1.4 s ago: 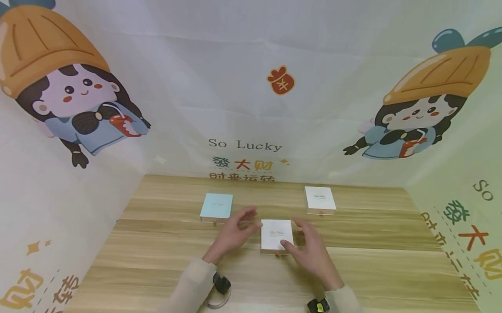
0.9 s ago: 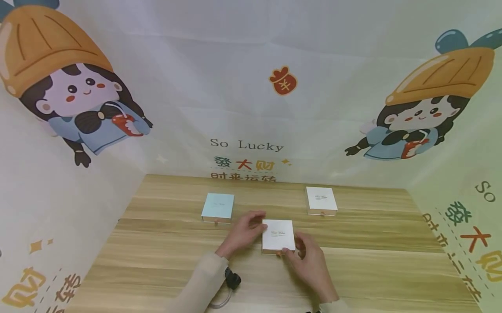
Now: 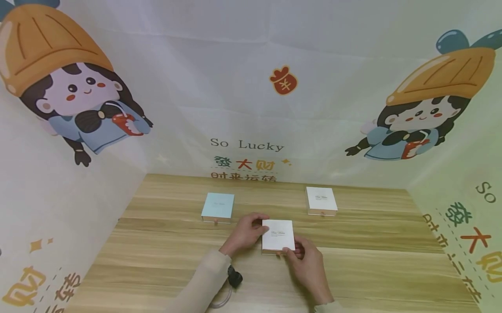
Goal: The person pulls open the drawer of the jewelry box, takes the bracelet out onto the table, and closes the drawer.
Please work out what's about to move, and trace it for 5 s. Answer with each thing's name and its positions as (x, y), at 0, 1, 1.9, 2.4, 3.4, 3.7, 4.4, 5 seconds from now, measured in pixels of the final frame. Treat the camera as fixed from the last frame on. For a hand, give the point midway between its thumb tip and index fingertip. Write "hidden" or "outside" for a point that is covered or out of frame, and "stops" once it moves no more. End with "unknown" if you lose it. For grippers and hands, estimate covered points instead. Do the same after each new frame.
white jewelry box with drawer: (278, 236) (277, 236) (275, 237) (274, 237) (272, 238) stops
left hand: (261, 218) (260, 221) (256, 226) (254, 228) (254, 235) (253, 238) stops
right hand: (280, 237) (280, 237) (280, 236) (281, 236) (281, 233) (280, 231) (278, 229) (275, 227)

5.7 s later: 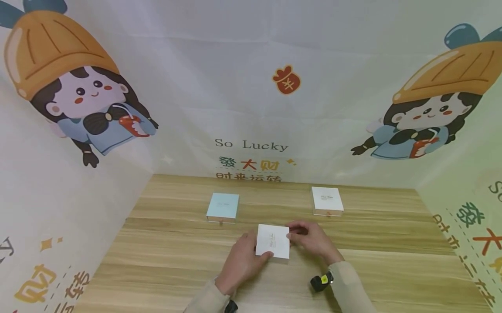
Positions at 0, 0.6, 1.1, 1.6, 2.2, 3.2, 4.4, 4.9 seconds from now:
left hand: (260, 240) (259, 232) (269, 235) (273, 236) stops
right hand: (279, 226) (281, 226) (283, 236) (282, 240) (281, 238) (288, 240) (293, 240) (296, 241)

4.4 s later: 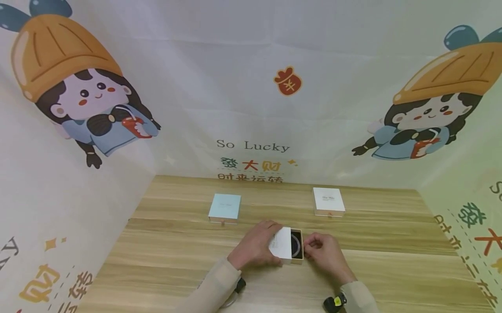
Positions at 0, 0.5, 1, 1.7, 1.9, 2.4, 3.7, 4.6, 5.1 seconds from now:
right hand: (295, 241) (297, 241) (300, 241) (305, 241) (306, 242) (308, 242) (309, 239) (293, 236) (288, 238)

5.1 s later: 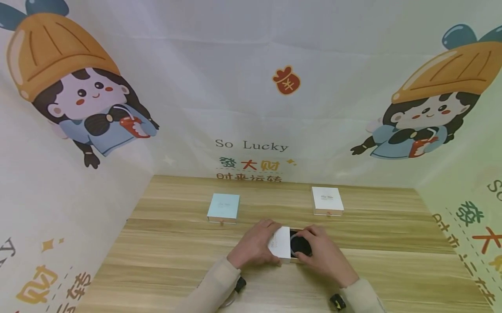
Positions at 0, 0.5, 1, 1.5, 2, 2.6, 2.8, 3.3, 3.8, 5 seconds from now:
pale translucent bangle bracelet: (301, 245) (300, 244) (300, 244) (299, 243) (300, 242) (298, 244) (295, 249) (290, 268) (285, 289) (282, 298)
right hand: (287, 238) (285, 237) (283, 239) (282, 238) (285, 237) (283, 237) (280, 241) (273, 257) (269, 279) (264, 296)

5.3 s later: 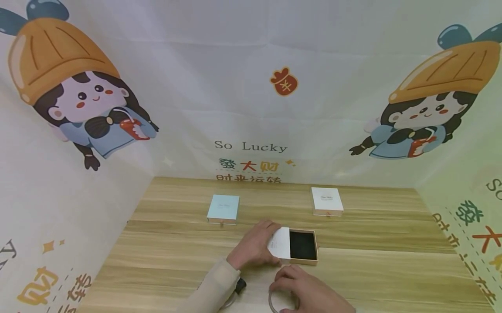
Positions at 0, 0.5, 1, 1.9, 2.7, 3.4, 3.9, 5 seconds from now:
right hand: (265, 291) (276, 262) (292, 241) (309, 240) (308, 242) (300, 241) (295, 241) (283, 240)

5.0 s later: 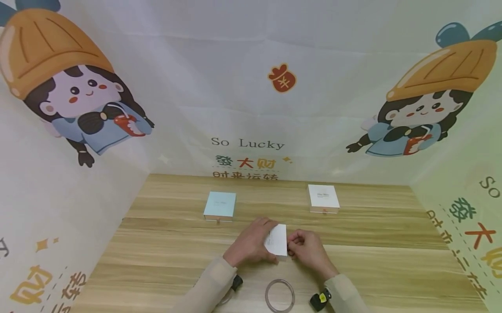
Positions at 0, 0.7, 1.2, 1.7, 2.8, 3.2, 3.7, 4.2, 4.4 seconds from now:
white jewelry box with drawer: (276, 241) (273, 240) (271, 240) (270, 240) (269, 239) (269, 238) (268, 236) stops
left hand: (270, 235) (270, 228) (255, 221) (252, 238) (252, 240) (249, 236) (247, 229) (247, 222) (247, 220)
right hand: (280, 237) (284, 230) (281, 224) (275, 223) (275, 225) (276, 228) (276, 231) (277, 234) (276, 237)

